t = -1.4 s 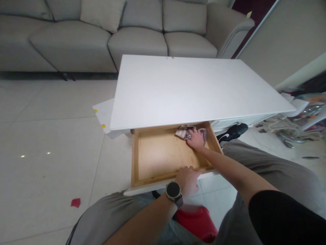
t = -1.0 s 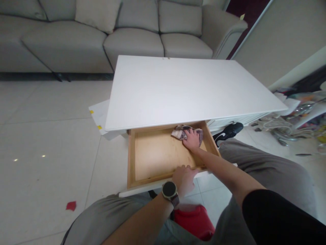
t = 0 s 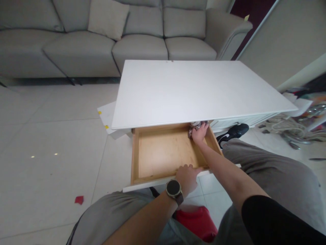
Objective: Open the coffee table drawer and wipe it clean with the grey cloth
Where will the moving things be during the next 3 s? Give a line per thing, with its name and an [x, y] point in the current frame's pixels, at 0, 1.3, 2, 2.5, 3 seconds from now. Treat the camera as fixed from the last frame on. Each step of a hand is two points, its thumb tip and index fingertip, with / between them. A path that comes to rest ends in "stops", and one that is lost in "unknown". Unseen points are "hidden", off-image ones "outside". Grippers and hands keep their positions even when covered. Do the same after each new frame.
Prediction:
grey patterned cloth: [197, 129] [153, 139] [206, 130] [208, 144] [213, 153]
left hand: [194, 180]/[200, 173] [192, 181]/[195, 177] [192, 179]/[197, 175] [193, 172]/[198, 175] [193, 172]/[197, 174]
right hand: [196, 128]/[201, 123] [156, 144]/[148, 141] [197, 133]/[195, 132] [201, 143]/[199, 140] [205, 157]/[203, 153]

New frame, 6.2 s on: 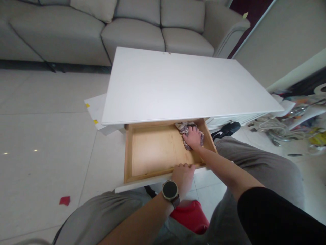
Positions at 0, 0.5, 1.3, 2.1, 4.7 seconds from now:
grey patterned cloth: [190, 134] [189, 135] [186, 135] [192, 129] [147, 138]
right hand: [184, 134]/[189, 129] [183, 135]/[187, 130] [181, 136]/[185, 130] [190, 125]/[194, 118] [147, 141]/[140, 134]

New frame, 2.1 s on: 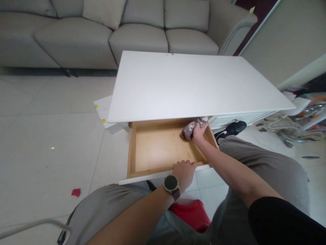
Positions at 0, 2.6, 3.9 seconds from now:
grey patterned cloth: [194, 128] [150, 136] [190, 130]
right hand: [192, 123]/[196, 117] [150, 139]/[143, 132] [187, 135]/[188, 127]

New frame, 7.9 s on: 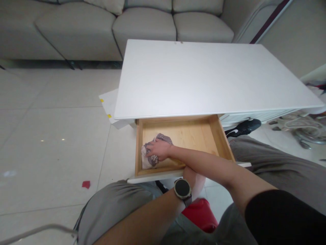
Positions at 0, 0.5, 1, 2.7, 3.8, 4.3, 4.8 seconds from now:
grey patterned cloth: [155, 150] [158, 139] [159, 139] [158, 138] [159, 138] [159, 138] [166, 131]
left hand: [201, 169]/[207, 165] [201, 171]/[203, 169] [201, 171]/[204, 168] [201, 170]/[204, 167] [200, 173]/[203, 170] [199, 173]/[202, 171] unknown
right hand: [157, 158]/[146, 156] [158, 145]/[152, 137] [158, 145]/[152, 137] [158, 145]/[153, 137] [158, 145]/[153, 137] [158, 145]/[153, 137] [164, 137]/[161, 129]

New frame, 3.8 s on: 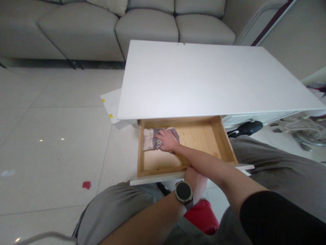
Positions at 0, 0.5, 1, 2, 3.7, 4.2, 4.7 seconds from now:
grey patterned cloth: [160, 139] [160, 139] [168, 132] [194, 132] [151, 136] [150, 141] [152, 154]
right hand: [160, 146]/[154, 137] [160, 146]/[154, 137] [166, 137]/[163, 129] [191, 137]/[193, 130] [149, 145]/[137, 137] [148, 150]/[137, 141] [156, 160]/[138, 160]

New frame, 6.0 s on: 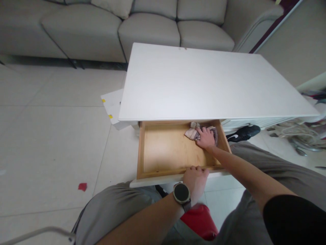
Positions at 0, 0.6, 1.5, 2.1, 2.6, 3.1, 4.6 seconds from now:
grey patterned cloth: [201, 133] [201, 134] [200, 134] [201, 134] [201, 134] [192, 134] [159, 133]
right hand: [198, 139]/[197, 129] [198, 139]/[196, 129] [197, 139]/[196, 129] [196, 139]/[197, 129] [197, 139]/[197, 130] [189, 139]/[188, 129] [153, 141]/[149, 131]

